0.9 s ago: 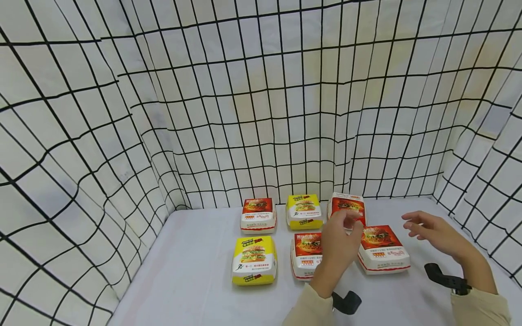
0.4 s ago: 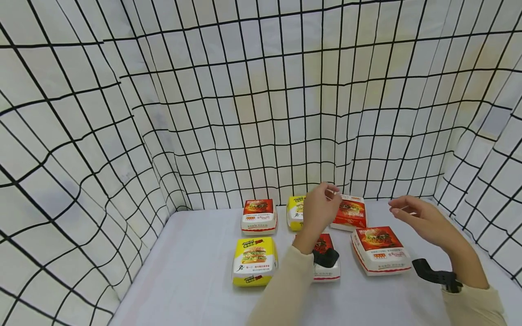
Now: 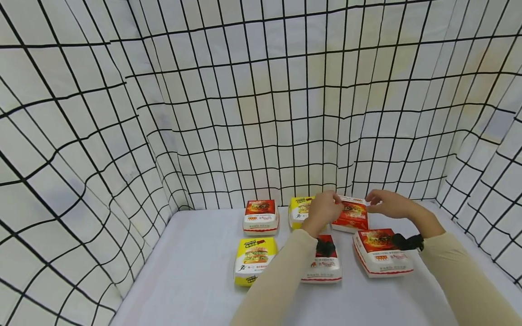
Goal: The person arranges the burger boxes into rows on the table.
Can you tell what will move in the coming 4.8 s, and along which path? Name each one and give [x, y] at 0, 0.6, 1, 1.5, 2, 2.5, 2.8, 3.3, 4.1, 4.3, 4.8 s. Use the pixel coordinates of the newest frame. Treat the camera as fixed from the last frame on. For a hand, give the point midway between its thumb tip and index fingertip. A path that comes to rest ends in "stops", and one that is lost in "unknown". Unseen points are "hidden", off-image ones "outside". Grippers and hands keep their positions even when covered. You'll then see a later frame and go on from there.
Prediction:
left hand: [332, 204] [338, 218] [339, 220] [342, 221] [342, 220] [344, 222] [344, 222] [340, 215] [341, 224] stops
right hand: [354, 206] [347, 207] [350, 208] [355, 208] [357, 211] [358, 214] [358, 216] [358, 205] [354, 206] [356, 208] [358, 209]

